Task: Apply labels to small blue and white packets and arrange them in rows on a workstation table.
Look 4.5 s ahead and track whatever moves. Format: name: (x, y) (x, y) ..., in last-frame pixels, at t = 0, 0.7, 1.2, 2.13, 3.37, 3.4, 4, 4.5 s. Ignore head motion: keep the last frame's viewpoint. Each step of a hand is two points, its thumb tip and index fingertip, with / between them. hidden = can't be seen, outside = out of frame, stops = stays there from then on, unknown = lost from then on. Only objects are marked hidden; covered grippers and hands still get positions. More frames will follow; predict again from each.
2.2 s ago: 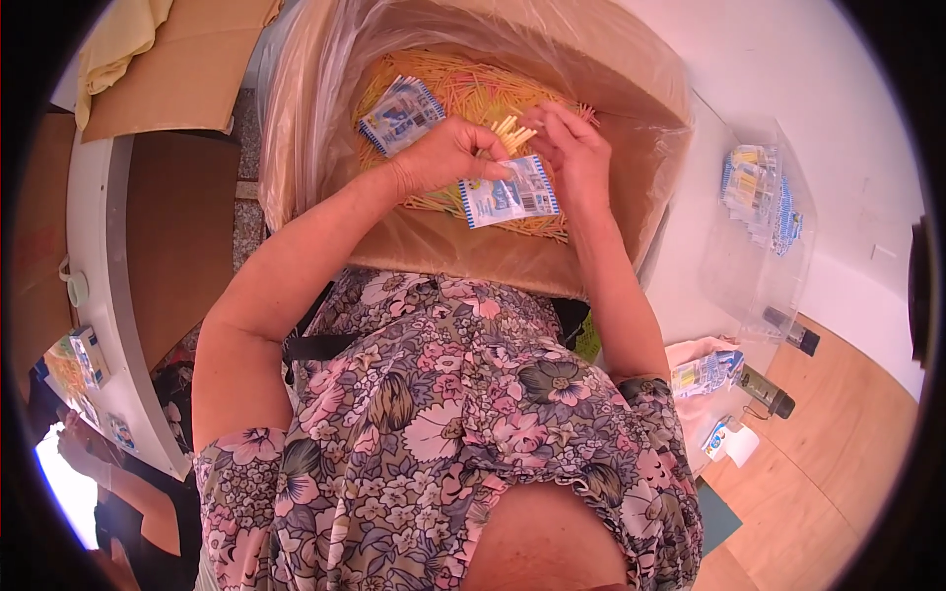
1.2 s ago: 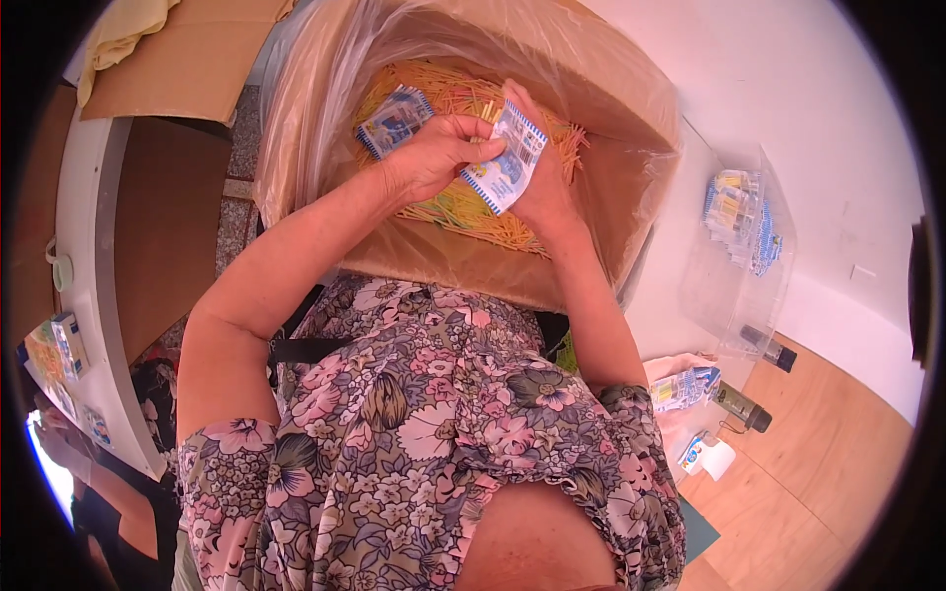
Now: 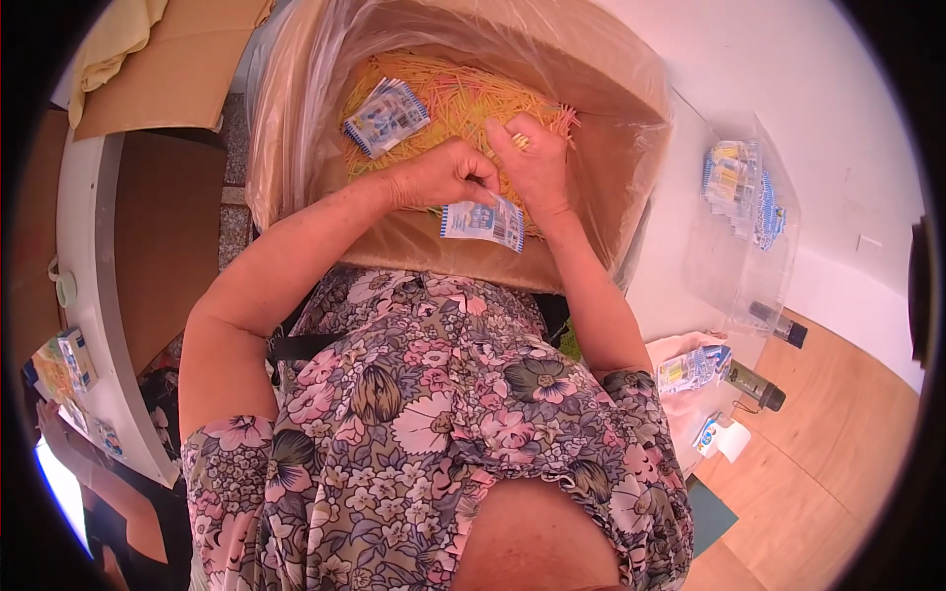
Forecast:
blue and white packet: (483, 222) (494, 149) (497, 151) (506, 158) (675, 372) (677, 370) hidden hidden
bunch of yellow sticks: (520, 143) (567, 181) (547, 196) (548, 162) (671, 373) (671, 373) hidden hidden
blue and white packet: hidden hidden hidden hidden hidden hidden (407, 82) (441, 70)
left hand: (491, 206)/(487, 201) (486, 136)/(485, 143) (489, 134)/(491, 141) (495, 157)/(499, 154) (384, 111)/(377, 82) (383, 110)/(376, 83) (383, 83)/(388, 67) (425, 75)/(418, 67)
right hand: (497, 126)/(509, 138) (554, 144)/(559, 163) (528, 169)/(548, 186) (547, 116)/(558, 144) (687, 371)/(692, 367) (690, 370)/(696, 367) (498, 197)/(500, 192) (471, 180)/(469, 180)

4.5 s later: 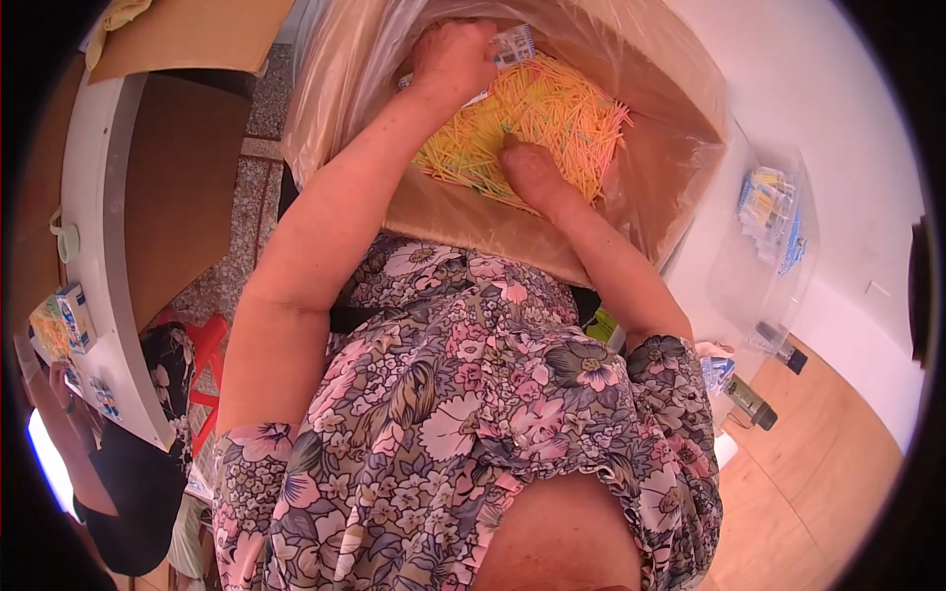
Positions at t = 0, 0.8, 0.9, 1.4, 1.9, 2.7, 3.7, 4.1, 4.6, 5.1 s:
blue and white packet: (510, 47) (529, 170) (527, 169) (532, 145) (535, 139) (538, 160) (537, 143) (544, 128) (555, 137) (552, 119)
bunch of yellow sticks: hidden (555, 99) (564, 101) (548, 97) (555, 93) (541, 112) (569, 178) (578, 201) (589, 138) (543, 130)
left hand: (492, 49)/(485, 39) (536, 165)/(543, 160) (540, 167)/(546, 161) (545, 130)/(547, 129) (548, 130)/(551, 131) (550, 153)/(550, 153) (550, 147)/(556, 148) (555, 121)/(560, 126) (555, 142)/(562, 139) (557, 117)/(563, 125)
right hand: (515, 161)/(512, 161) (543, 118)/(543, 129) (553, 113)/(545, 122) (560, 132)/(548, 143) (576, 147)/(569, 157) (561, 121)/(557, 107) (580, 135)/(588, 146) (584, 167)/(586, 182) (602, 97)/(615, 126) (617, 119)/(611, 99)

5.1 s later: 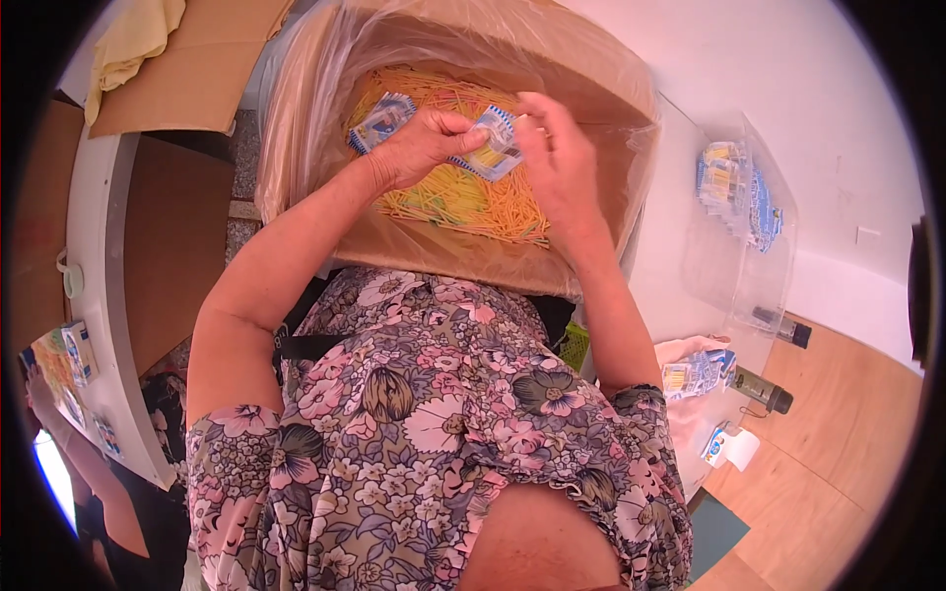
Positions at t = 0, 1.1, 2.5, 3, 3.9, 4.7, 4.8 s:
blue and white packet: (492, 143) (660, 372) hidden hidden hidden hidden hidden
bunch of yellow sticks: (486, 155) (659, 372) hidden hidden hidden hidden hidden
small stack of filled packets: (695, 374) (695, 374) (685, 379) (676, 376) (672, 375) (810, 310) (801, 256)
left hand: (484, 137)/(495, 144) (416, 115)/(417, 105) (758, 306)/(761, 305) (742, 233)/(742, 233) (746, 223)/(749, 204) (744, 219)/(742, 209) (746, 222)/(743, 215)
right hand: (527, 120)/(525, 106) (692, 381)/(705, 374) (667, 393)/(683, 386) (662, 395)/(680, 385) (663, 394)/(682, 384) (789, 317)/(797, 314) (790, 261)/(795, 261)

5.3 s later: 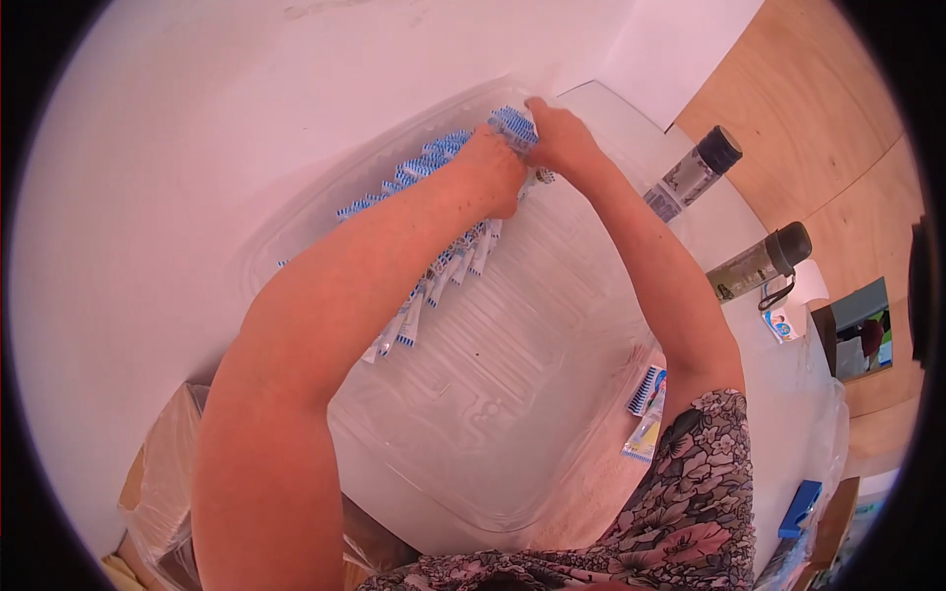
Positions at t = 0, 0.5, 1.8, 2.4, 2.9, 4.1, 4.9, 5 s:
long row of filled packets: (430, 266) (430, 266) (430, 266) (415, 256) (412, 238) (427, 229) (436, 231) (434, 224)
left hand: (503, 194)/(501, 182) (519, 185)/(495, 184) (509, 191)/(494, 187) (499, 156)/(489, 142) (334, 335)/(306, 304) (373, 308)/(359, 238) (336, 314)/(339, 238) (333, 302)/(338, 228)
right hand: (529, 154)/(534, 125) (569, 135)/(579, 126) (528, 154)/(522, 154) (489, 204)/(474, 164) (469, 204)/(462, 161) (476, 191)/(475, 161) (521, 199)/(526, 148) (535, 191)/(534, 136)

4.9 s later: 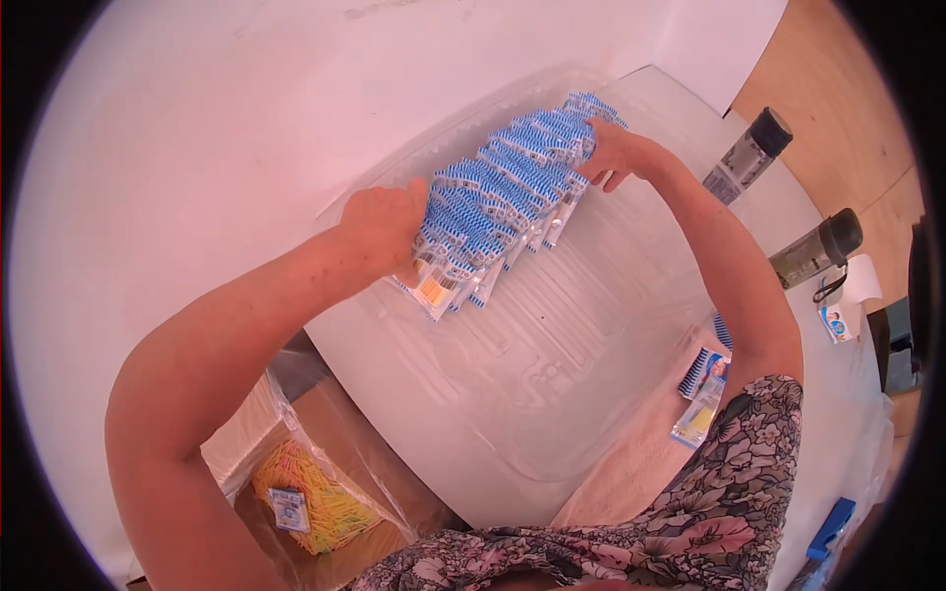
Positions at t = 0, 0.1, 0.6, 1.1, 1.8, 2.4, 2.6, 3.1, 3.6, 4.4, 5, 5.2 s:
long row of filled packets: (500, 199) (498, 193) (475, 241) stops
blue and white packet: hidden hidden hidden hidden (302, 496) (312, 463) (285, 472) (260, 458) (306, 472) (369, 501) (375, 501) (380, 506)
bunch of yellow sticks: hidden hidden hidden hidden hidden hidden hidden hidden (344, 474) (315, 502) (324, 500) (341, 494)
left hand: (403, 273)/(407, 204) (402, 262)/(407, 194) (277, 436)/(259, 421) (313, 522)/(303, 512) (302, 470)/(304, 463) (299, 482)/(303, 473) (280, 470)/(287, 466) (248, 474)/(257, 476) (287, 486)/(296, 480) (339, 527)/(349, 520) (349, 519)/(358, 513) (359, 523)/(369, 518)
right hand: (579, 171)/(582, 124) (592, 163)/(590, 112) (495, 472)/(477, 473) (417, 524)/(413, 516) (428, 506)/(447, 496) (308, 481)/(314, 466) (373, 466)/(375, 457) (376, 478)/(373, 469) (353, 475)/(362, 468) (322, 498)/(323, 491) (322, 490)/(337, 486) (335, 482)/(348, 478)

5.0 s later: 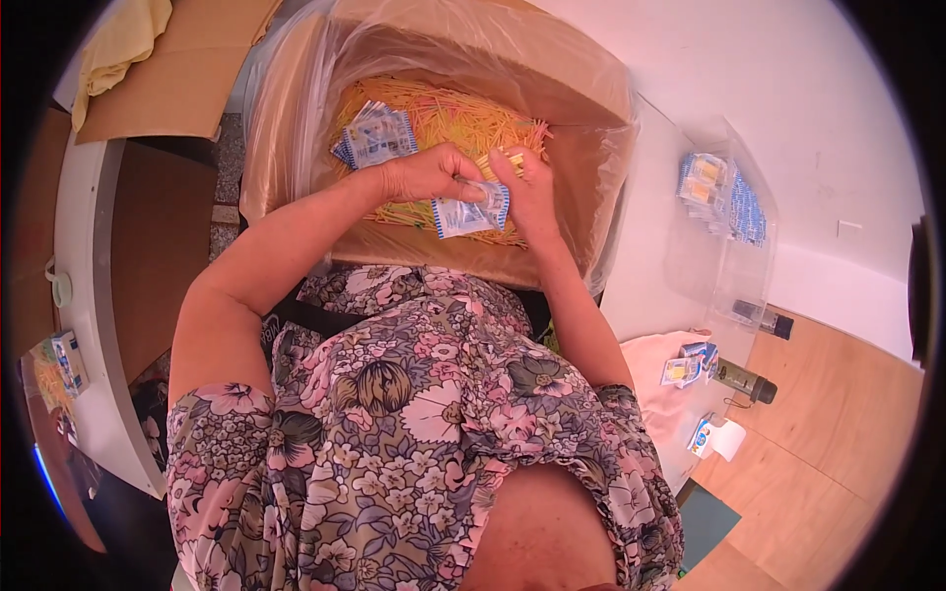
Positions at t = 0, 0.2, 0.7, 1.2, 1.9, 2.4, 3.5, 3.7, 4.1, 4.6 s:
blue and white packet: (471, 210) (461, 218) (471, 219) (480, 182) (484, 187) (484, 166) (679, 363) stops
bunch of yellow sticks: (503, 165) (510, 177) (504, 167) (503, 223) (527, 169) (480, 178) (646, 331) (674, 364) hidden hidden
blue and white packet: hidden hidden hidden hidden hidden hidden (384, 138) (382, 131) (433, 106) (436, 112)
left hand: (482, 200)/(485, 204) (473, 212)/(473, 217) (476, 216)/(481, 218) (476, 180)/(476, 180) (476, 184)/(488, 180) (479, 165)/(484, 174) (364, 118)/(367, 109) (363, 109)/(364, 101) (428, 89)/(431, 82) (440, 96)/(441, 93)
right hand: (496, 156)/(496, 168) (507, 164)/(509, 174) (485, 162)/(491, 169) (499, 192)/(506, 192) (520, 133)/(530, 151) (514, 141)/(517, 142) (715, 343)/(725, 337) (628, 253)/(628, 240) (446, 205)/(445, 200) (445, 220)/(444, 213)

